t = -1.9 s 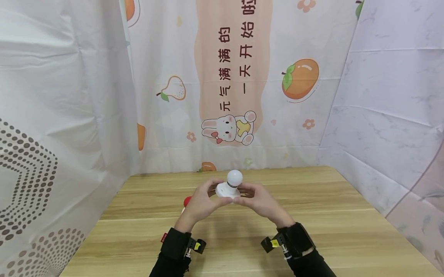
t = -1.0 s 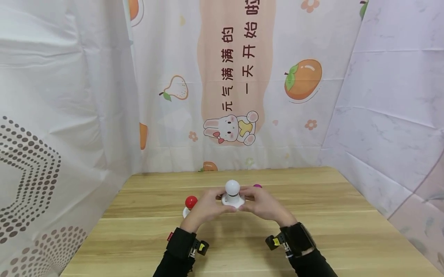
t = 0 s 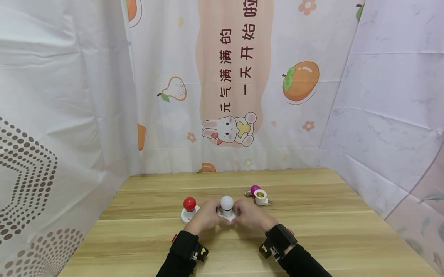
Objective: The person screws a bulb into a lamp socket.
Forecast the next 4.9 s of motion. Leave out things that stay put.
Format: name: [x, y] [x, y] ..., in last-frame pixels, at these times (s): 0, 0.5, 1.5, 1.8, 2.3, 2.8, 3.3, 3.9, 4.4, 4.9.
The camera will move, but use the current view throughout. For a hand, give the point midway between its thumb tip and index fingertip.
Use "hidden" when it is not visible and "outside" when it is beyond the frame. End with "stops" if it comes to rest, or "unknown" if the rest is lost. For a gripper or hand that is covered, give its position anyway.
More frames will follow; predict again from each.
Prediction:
white plug-in lamp socket: [261, 197] [261, 197] [261, 197] [261, 197] [258, 199] [256, 200] [253, 207] [249, 216] [238, 216] [231, 200]
left hand: [233, 219] [232, 222] [228, 219] [228, 220] [228, 220] [228, 220] [227, 219] [224, 217] [223, 207] [231, 199]
right hand: [235, 222] [234, 225] [235, 221] [243, 204] [258, 197] [261, 200] [258, 205] [251, 217] [240, 213] [234, 200]

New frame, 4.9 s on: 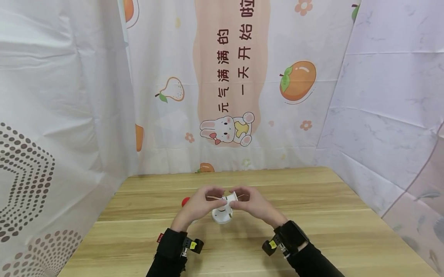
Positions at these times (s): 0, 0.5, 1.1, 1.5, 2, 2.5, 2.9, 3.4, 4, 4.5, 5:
white plug-in lamp socket: [230, 199] [226, 197] [225, 196] [223, 198] [224, 199] [224, 198] [224, 198] [223, 198] [222, 197] [222, 195] [221, 192]
purple bulb: [252, 191] [252, 191] [252, 191] [252, 191] [252, 191] [252, 191] [252, 195] [253, 191] [244, 193] [240, 190] [240, 186]
right hand: [233, 200] [231, 198] [229, 197] [235, 198] [247, 182] [253, 189] [255, 197] [256, 194] [247, 195] [243, 191] [243, 188]

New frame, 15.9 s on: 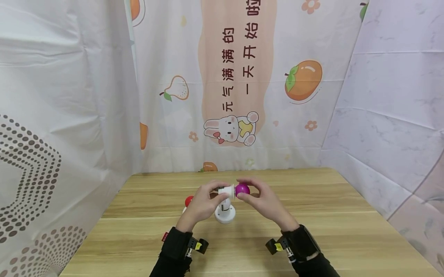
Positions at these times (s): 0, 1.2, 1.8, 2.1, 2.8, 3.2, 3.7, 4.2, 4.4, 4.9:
right hand: [241, 189] [241, 192] [242, 191] [243, 190] [243, 190] [242, 195] [242, 198] [241, 197] [241, 195] [242, 191]

